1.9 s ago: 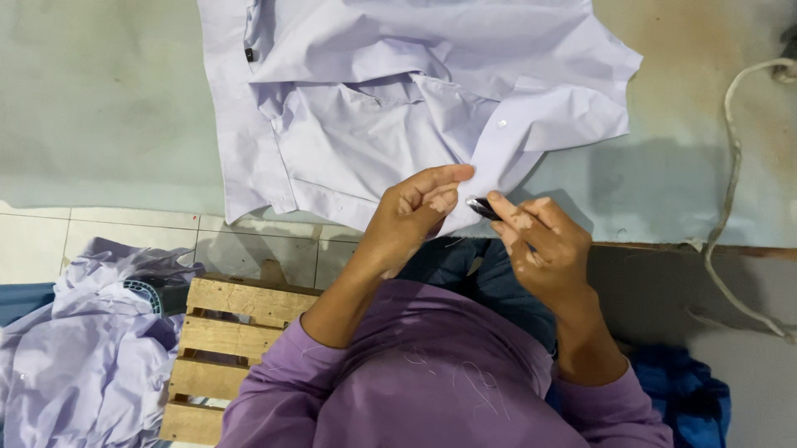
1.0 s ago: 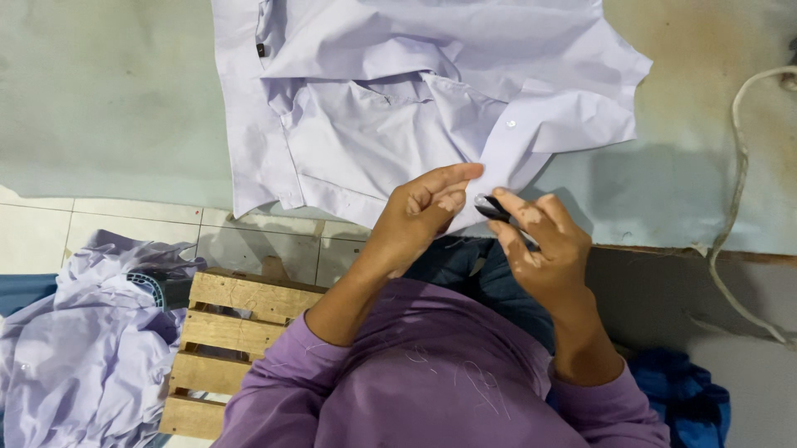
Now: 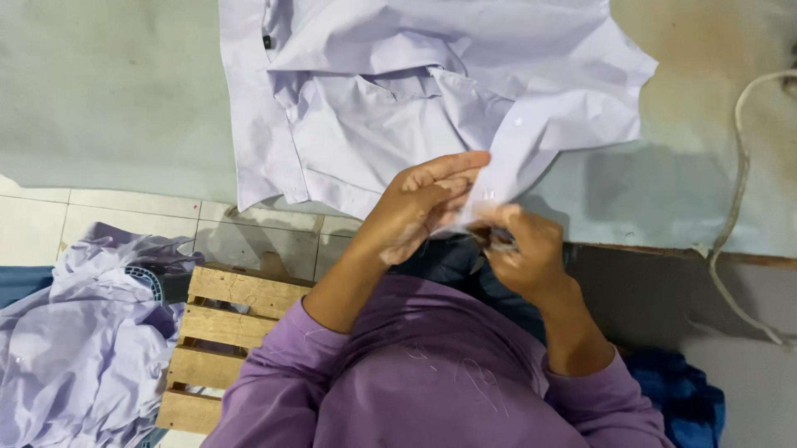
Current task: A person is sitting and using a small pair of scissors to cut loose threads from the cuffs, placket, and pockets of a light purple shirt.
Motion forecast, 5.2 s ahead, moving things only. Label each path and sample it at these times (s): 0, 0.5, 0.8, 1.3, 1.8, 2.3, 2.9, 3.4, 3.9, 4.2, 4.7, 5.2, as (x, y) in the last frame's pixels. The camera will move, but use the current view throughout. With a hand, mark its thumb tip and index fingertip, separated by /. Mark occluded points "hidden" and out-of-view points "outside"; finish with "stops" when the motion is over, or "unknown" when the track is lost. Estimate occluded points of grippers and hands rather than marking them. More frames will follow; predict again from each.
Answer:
light purple button-up shirt: (433, 77) (430, 64) (439, 53) (438, 63) (445, 62) (442, 68) (443, 70) (444, 72) (442, 73) (446, 72) (445, 75) (445, 81)
small black thread scissors: (496, 233) (617, 130) (518, 97) (494, 183) (492, 199) (496, 219) (494, 218) (505, 217) (509, 231) (507, 277) (491, 187) (521, 165)
left hand: (460, 187)/(478, 158) (475, 195)/(475, 166) (449, 207)/(458, 185) (443, 201)/(449, 183) (449, 213)/(451, 191) (451, 209)/(455, 191) (451, 218)/(452, 195) (455, 222)/(459, 200) (452, 212)/(461, 208) (432, 201)/(439, 188) (444, 224)/(453, 208) (353, 257)/(337, 214)
right hand: (474, 224)/(479, 215) (581, 124)/(579, 127) (505, 84)/(495, 84) (476, 185)/(480, 178) (466, 196)/(467, 193) (479, 224)/(494, 208) (479, 214)/(485, 213) (485, 212)/(491, 211) (470, 233)/(465, 211) (459, 285)/(480, 299) (464, 183)/(471, 179) (489, 167)/(496, 175)

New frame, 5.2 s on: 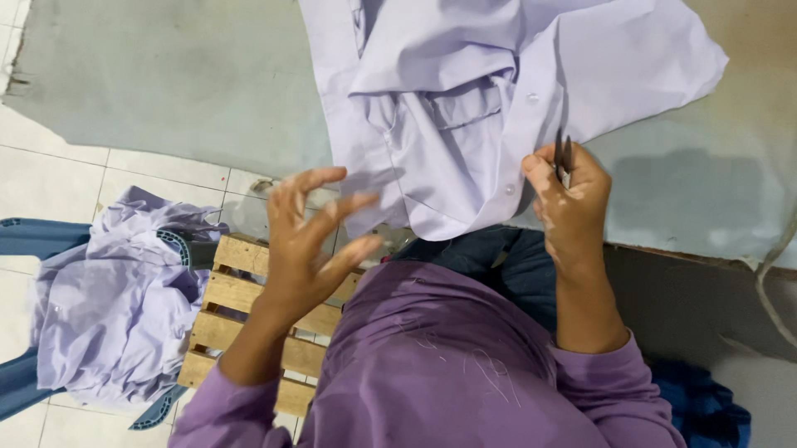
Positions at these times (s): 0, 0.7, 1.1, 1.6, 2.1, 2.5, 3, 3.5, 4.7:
light purple button-up shirt: (492, 65) (517, 35) (503, 63) (507, 82) stops
small black thread scissors: (563, 159) (489, 67) (511, 224) (509, 274) (497, 307) (473, 278) (501, 280) (517, 299) (497, 272)
left hand: (382, 242)/(370, 197) (460, 218)/(470, 194) (453, 235)/(457, 210) (446, 249)/(451, 220) (449, 244)/(455, 218) (447, 246)/(462, 219) (470, 259)/(471, 243) (457, 243)/(461, 230) (464, 251)/(466, 237)
right hand: (528, 159)/(535, 169) (475, 69)/(478, 59) (502, 231)/(500, 199) (465, 273)/(475, 242) (461, 305)/(465, 293) (469, 252)/(457, 250) (488, 272)/(480, 269) (483, 310)/(488, 281) (485, 272)/(493, 265)

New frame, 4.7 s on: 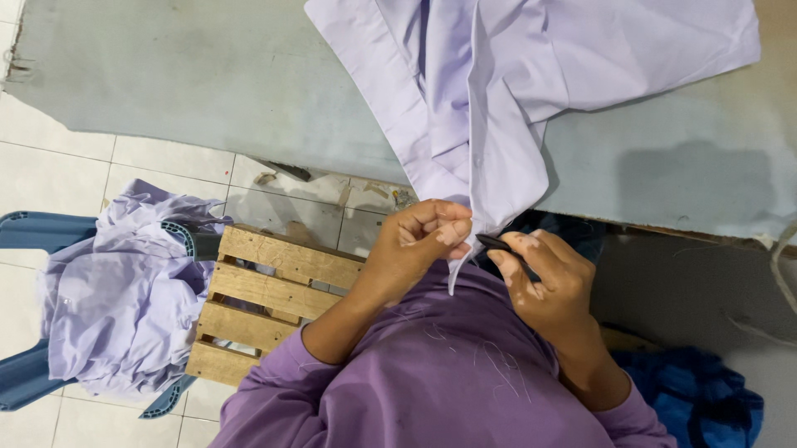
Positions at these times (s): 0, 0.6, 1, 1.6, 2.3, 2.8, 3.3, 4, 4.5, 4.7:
small black thread scissors: (502, 246) (501, 247) (511, 247) (552, 250) (522, 229) (529, 215) (531, 216) (548, 237) (520, 241) (509, 235)
left hand: (468, 225)/(471, 212) (459, 225)/(462, 214) (460, 228)/(463, 211) (454, 224)/(469, 207) (492, 210)/(486, 186) (482, 200)/(485, 191) (484, 210)/(484, 193) (470, 209)/(474, 189) (443, 163)/(448, 153) (454, 181)/(457, 159)
right hand: (490, 246)/(498, 239) (486, 253)/(494, 240) (490, 244)/(493, 237) (504, 245)/(510, 247) (484, 235)/(485, 233) (510, 216)/(523, 201) (512, 217)/(529, 205) (501, 226)/(508, 244) (476, 243)/(485, 231) (473, 218)/(473, 225)

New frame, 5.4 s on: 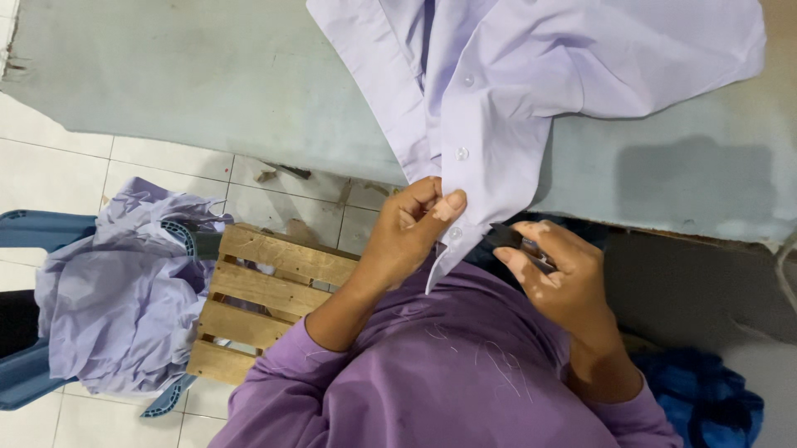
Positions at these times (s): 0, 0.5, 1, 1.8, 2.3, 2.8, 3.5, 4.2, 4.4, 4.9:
light purple button-up shirt: (516, 60) (513, 62) (512, 63) (543, 17) (542, 3) outside outside outside outside outside
small black thread scissors: (518, 244) (520, 245) (531, 280) (554, 172) (580, 49) outside outside (623, 57) (567, 99) (588, 119)
left hand: (461, 197)/(457, 214) (465, 202)/(463, 222) (459, 199)/(465, 211) (490, 207)/(497, 182) (448, 165)/(453, 161) (413, 50)/(409, 46) outside (517, 62)/(521, 51) (537, 120)/(544, 85) (493, 124)/(493, 95)
right hand: (494, 247)/(512, 227) (473, 247)/(485, 216) (475, 271)/(478, 281) (509, 176)/(508, 168) (575, 66)/outside (586, 18)/outside outside (569, 49)/(572, 14) (524, 91)/(523, 76) (532, 123)/(539, 108)

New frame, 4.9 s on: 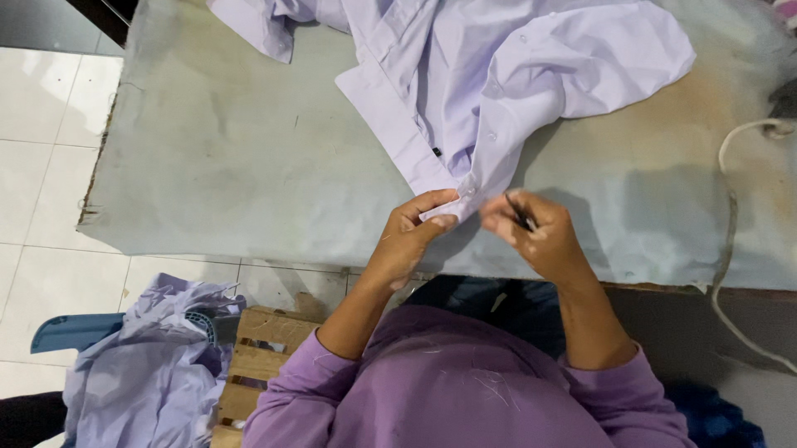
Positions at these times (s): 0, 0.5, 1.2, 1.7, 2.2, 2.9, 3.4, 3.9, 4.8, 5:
light purple button-up shirt: (483, 47) (491, 47) (502, 48) (501, 51) (497, 59) (497, 71) (497, 67) (496, 73) (498, 45) (495, 26)
small black thread scissors: (521, 214) (519, 189) (511, 209) (525, 204) (544, 228) (478, 261) (511, 253) (568, 192) (577, 54) (602, 23)
left hand: (454, 220)/(452, 196) (470, 216)/(473, 195) (478, 210)/(475, 197) (479, 214)/(479, 199) (477, 221)/(471, 187) (484, 232)/(481, 190) (482, 232)/(480, 205) (486, 249)/(497, 232) (410, 177)/(436, 154) (373, 104)/(373, 121)
right hand: (481, 219)/(484, 208) (484, 194)/(481, 191) (493, 212)/(507, 197) (506, 200)/(507, 195) (502, 227)/(499, 227) (441, 261)/(439, 246) (470, 264)/(466, 242) (529, 187)/(521, 201) (567, 60)/(568, 62) (610, 21)/(592, 23)

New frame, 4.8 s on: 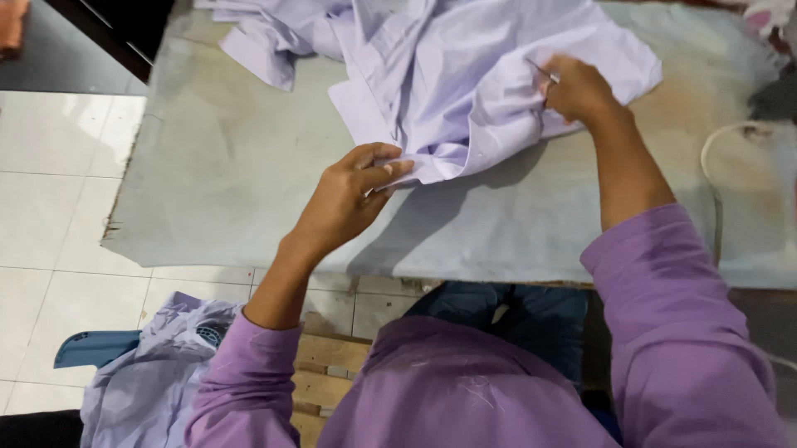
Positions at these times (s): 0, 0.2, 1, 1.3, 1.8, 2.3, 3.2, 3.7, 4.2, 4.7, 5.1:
light purple button-up shirt: (467, 68) (462, 53) (437, 110) (450, 114) (453, 115) (460, 116) (462, 127) (451, 119) (437, 112) (434, 114) (427, 115)
small black thread scissors: (547, 73) (569, 45) (516, 108) (565, 119) (662, 141) (775, 164) (525, 141) (418, 131) (401, 153) (440, 218) (450, 142)
left hand: (390, 187)/(411, 164) (349, 123)/(350, 137) (355, 217)/(328, 189) (363, 223)/(359, 202) (366, 228)/(367, 201) (311, 234)/(306, 205) (316, 219)/(310, 198) (343, 151)/(356, 139) (359, 180)/(347, 138) (359, 180)/(347, 138) (348, 173)/(340, 170)
right hand: (538, 79)/(540, 81) (576, 43)/(560, 46) (516, 119)/(515, 87) (687, 123)/(691, 140) (670, 122)/(659, 115) (708, 162)/(720, 183) (669, 118)/(679, 117) (399, 138)/(400, 140) (388, 159)/(394, 154) (415, 190)/(433, 225) (439, 157)/(443, 160)

